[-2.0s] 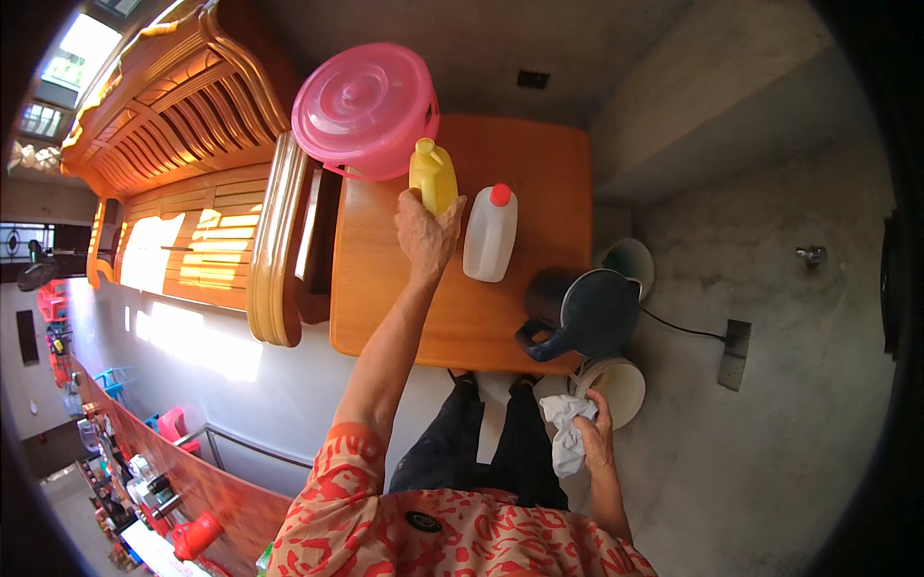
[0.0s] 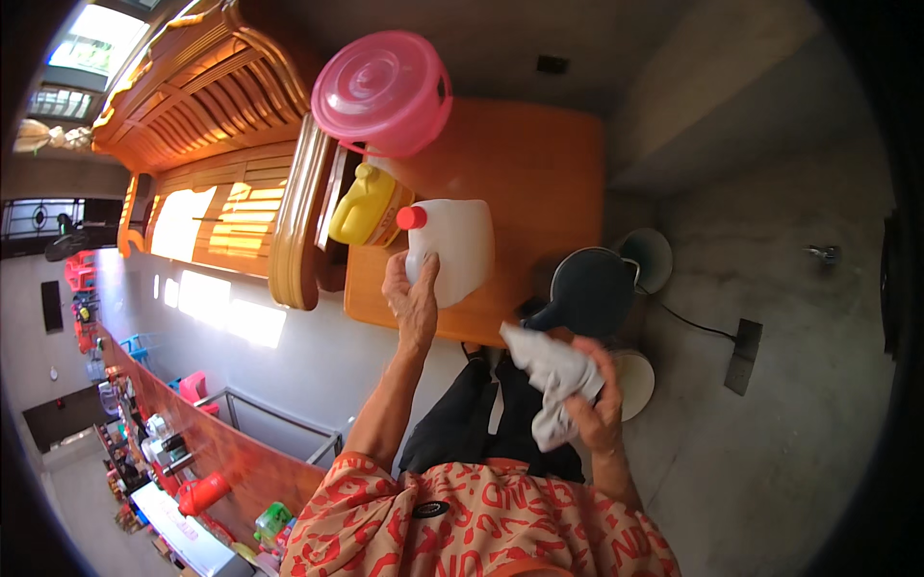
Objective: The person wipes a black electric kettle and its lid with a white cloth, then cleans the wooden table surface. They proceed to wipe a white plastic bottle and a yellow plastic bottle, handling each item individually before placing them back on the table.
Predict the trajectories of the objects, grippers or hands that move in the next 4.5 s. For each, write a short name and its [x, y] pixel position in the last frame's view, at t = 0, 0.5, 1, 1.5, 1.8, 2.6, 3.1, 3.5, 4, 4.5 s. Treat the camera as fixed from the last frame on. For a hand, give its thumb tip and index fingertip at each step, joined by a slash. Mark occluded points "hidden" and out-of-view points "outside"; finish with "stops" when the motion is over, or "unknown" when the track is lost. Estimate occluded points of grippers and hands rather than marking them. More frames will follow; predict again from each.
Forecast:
white plastic jug with red cap: [450, 251] [407, 323] [341, 338] [312, 353] [277, 351] [277, 353] [287, 373] [294, 376] [297, 352] [298, 353]
white cloth: [553, 378] [397, 309] [326, 315] [334, 299] [296, 297] [346, 282] [280, 351] [282, 341] [319, 378] [311, 365]
left hand: [432, 254]/[424, 253] [393, 364]/[382, 352] [340, 380]/[322, 369] [300, 398]/[284, 386] [268, 381]/[260, 369] [266, 395]/[255, 382] [293, 395]/[281, 382] [290, 399]/[289, 382] [284, 380]/[288, 371] [290, 382]/[283, 369]
right hand: [571, 394]/[581, 343] [406, 337]/[401, 299] [332, 319]/[326, 289] [337, 287]/[334, 267] [296, 311]/[307, 278] [338, 276]/[347, 249] [300, 388]/[270, 365] [300, 374]/[277, 351] [340, 416]/[310, 402] [319, 393]/[305, 375]

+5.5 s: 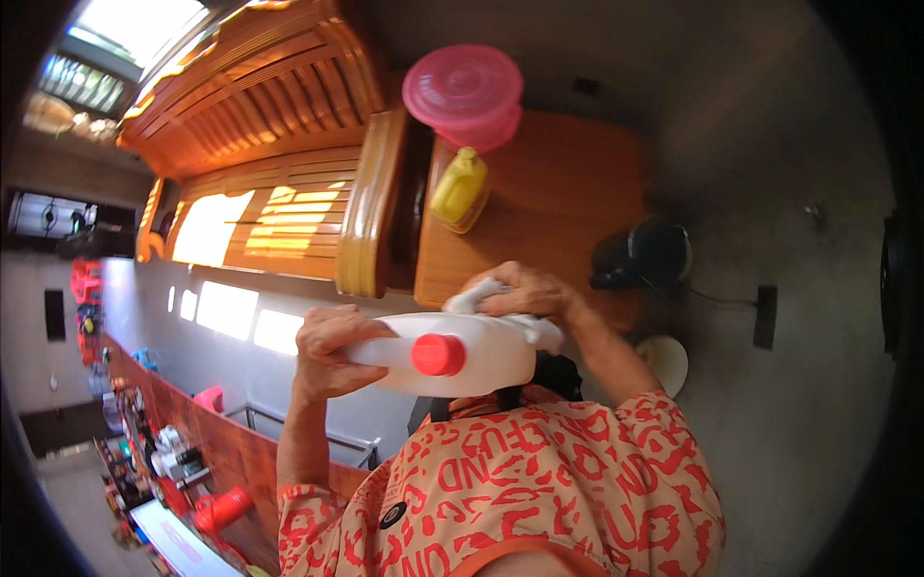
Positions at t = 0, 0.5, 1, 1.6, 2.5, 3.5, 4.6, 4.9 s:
white plastic jug with red cap: [445, 353] [468, 342] [473, 320] [476, 306] [488, 308] [424, 302] [424, 321] [414, 309]
white cloth: [498, 306] [540, 339] [606, 335] [569, 330] [559, 308] [462, 286] [451, 267] [466, 274]
left hand: [388, 362]/[389, 337] [417, 338]/[411, 327] [434, 328]/[429, 318] [436, 316]/[432, 305] [453, 313]/[459, 302] [405, 256]/[389, 242] [404, 285]/[390, 277] [370, 271]/[363, 271]
right hand: [483, 313]/[463, 300] [536, 321]/[540, 312] [578, 314]/[586, 286] [574, 316]/[582, 293] [557, 304]/[564, 276] [465, 314]/[448, 287] [445, 248]/[438, 223] [457, 259]/[454, 233]

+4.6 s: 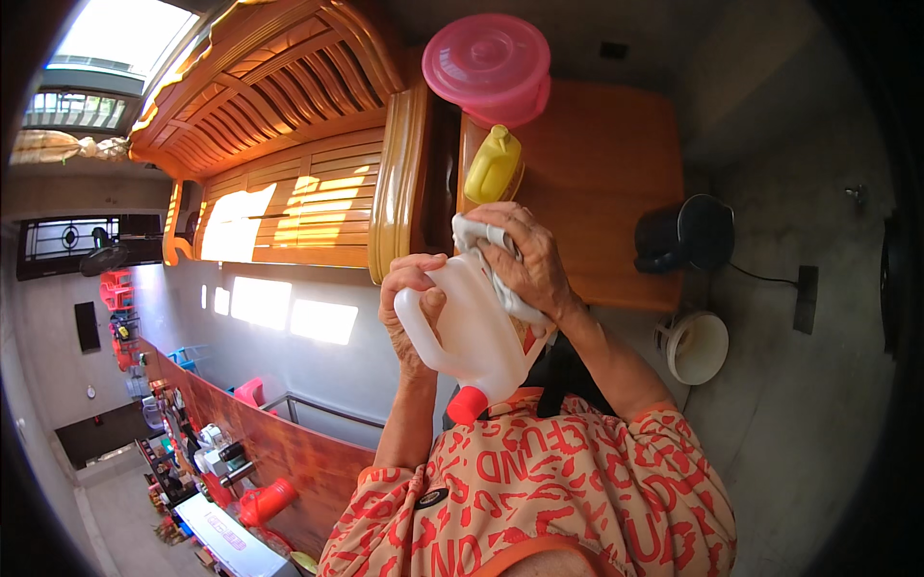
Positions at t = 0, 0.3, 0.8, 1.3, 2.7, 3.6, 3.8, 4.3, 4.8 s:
white plastic jug with red cap: [469, 329] [457, 314] [442, 328] [424, 315] [439, 269] [437, 291] [433, 336] [441, 306] [415, 303]
white cloth: [494, 264] [510, 268] [527, 294] [529, 271] [475, 258] [483, 268] [413, 302] [512, 265] [468, 290]
left hand: [445, 292]/[428, 281] [406, 276]/[398, 276] [378, 302]/[375, 295] [362, 272]/[347, 241] [480, 317]/[400, 283] [468, 348]/[394, 304] [481, 356]/[400, 312] [452, 364]/[385, 307] [388, 368]/[384, 308]
right hand: [486, 243]/[477, 217] [499, 252]/[494, 224] [520, 280]/[515, 247] [521, 261]/[490, 250] [466, 265]/[448, 224] [477, 286]/[475, 240] [432, 326]/[394, 294] [499, 239]/[478, 226] [450, 292]/[416, 233]

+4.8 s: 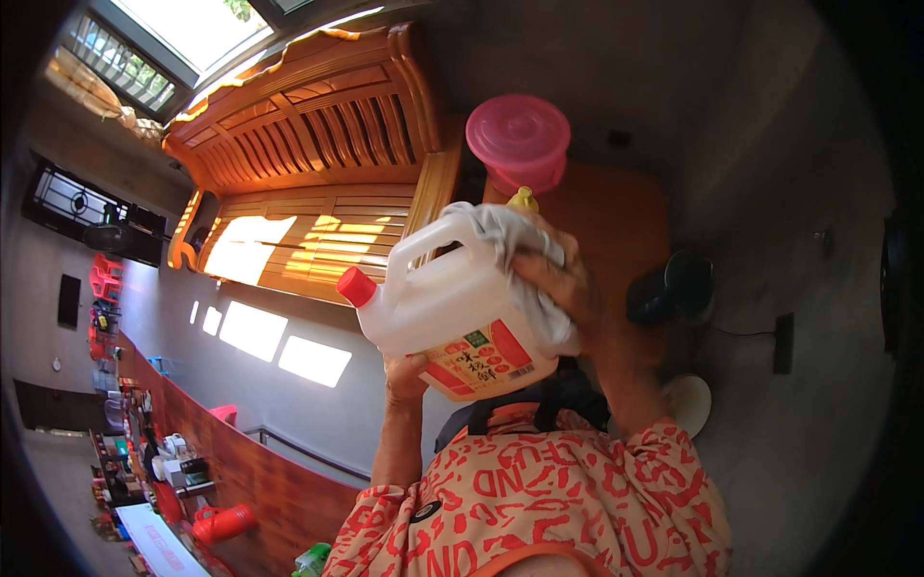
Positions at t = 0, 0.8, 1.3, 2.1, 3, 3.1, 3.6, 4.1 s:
white plastic jug with red cap: [455, 306] [457, 302] [455, 289] [432, 238] [442, 235] [439, 233] [437, 256] [451, 263]
white cloth: [525, 267] [570, 317] [556, 260] [515, 305] [452, 299] [446, 286] [476, 220] [513, 244]
left hand: [422, 360]/[424, 310] [395, 344]/[411, 296] [401, 326]/[410, 280] [405, 268]/[384, 242] [423, 268]/[387, 251] [418, 273]/[384, 253] [447, 285]/[395, 255] [458, 297]/[396, 262]
right hand: [515, 264]/[491, 224] [559, 297]/[525, 289] [565, 251]/[539, 202] [530, 289]/[506, 268] [457, 340]/[444, 306] [454, 330]/[445, 294] [475, 269]/[479, 221] [510, 250]/[516, 213]

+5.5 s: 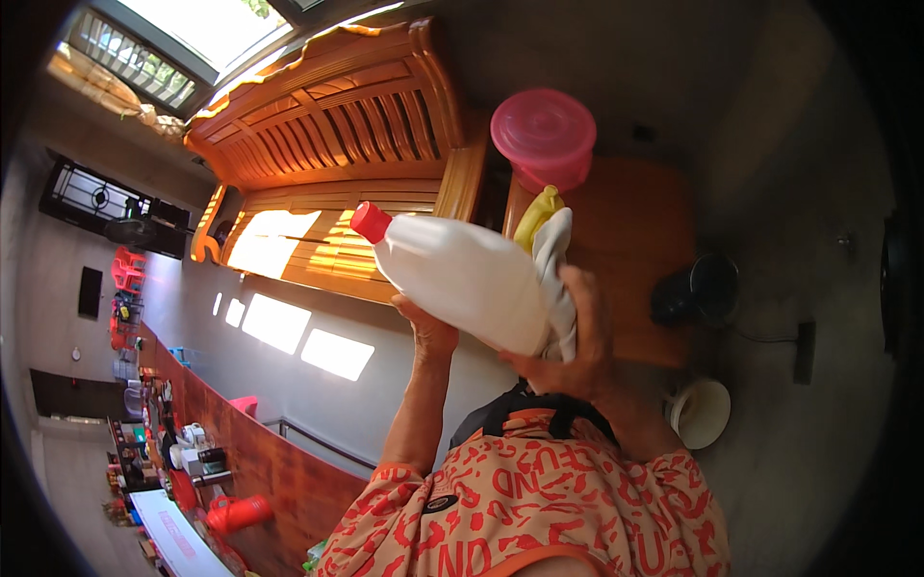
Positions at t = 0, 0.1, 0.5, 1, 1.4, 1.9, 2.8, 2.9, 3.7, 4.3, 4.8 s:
white plastic jug with red cap: [465, 280] [443, 303] [428, 350] [468, 366] [477, 386] [478, 379] [500, 385] [502, 388] [538, 421] [529, 423] [491, 418]
white cloth: [554, 281] [527, 303] [455, 337] [487, 396] [495, 411] [491, 356] [542, 424] [556, 418] [525, 363] [524, 354] [494, 353]
left hand: [377, 286]/[427, 246] [389, 276]/[432, 243] [427, 294]/[470, 274] [452, 306]/[495, 297] [450, 320]/[496, 312] [454, 308]/[504, 302] [458, 320]/[502, 304] [457, 328]/[502, 313] [469, 395]/[494, 331] [602, 457]/[547, 456] [501, 433]/[499, 426]
right hand: [508, 351]/[558, 266] [501, 374]/[527, 307] [480, 376]/[454, 343] [492, 412]/[464, 383] [494, 423]/[472, 400] [502, 387]/[479, 360] [520, 445]/[503, 416] [531, 447]/[521, 422] [474, 349]/[462, 370] [486, 344]/[475, 369] [464, 344]/[446, 348]

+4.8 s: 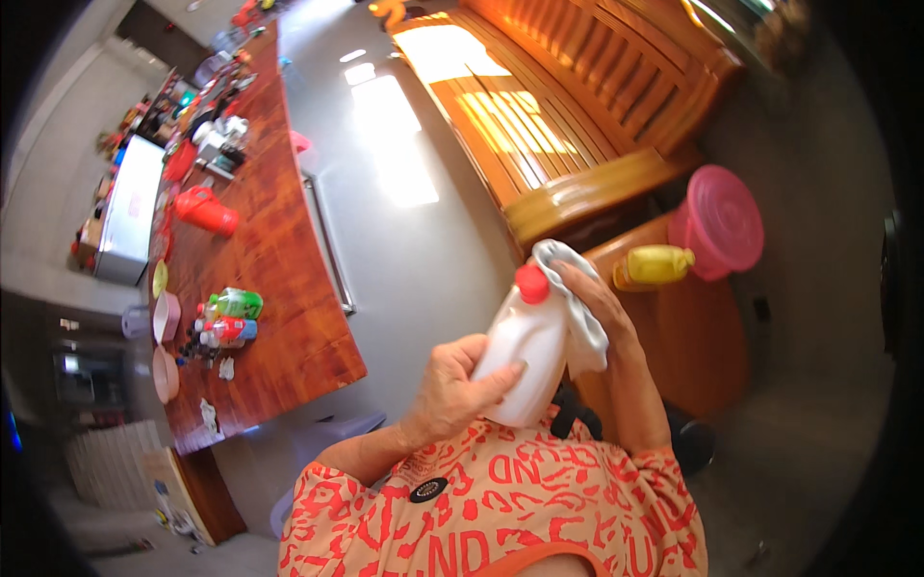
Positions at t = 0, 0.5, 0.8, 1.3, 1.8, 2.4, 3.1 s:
white plastic jug with red cap: [524, 351] [536, 319] [550, 265] [541, 219] [529, 229] [534, 233] [537, 241]
white cloth: [577, 310] [583, 323] [594, 232] [532, 234] [571, 222] [550, 286] [578, 215]
left hand: [521, 370]/[519, 361] [494, 331]/[498, 324] [515, 268]/[517, 261] [503, 216]/[507, 217] [483, 231]/[485, 234] [504, 231]/[499, 236] [518, 252]/[513, 254]
right hand: [569, 279]/[549, 266] [572, 281]/[558, 274] [600, 214]/[611, 193] [500, 290]/[514, 246] [573, 218]/[583, 202] [571, 258]/[577, 254] [577, 221]/[587, 202]

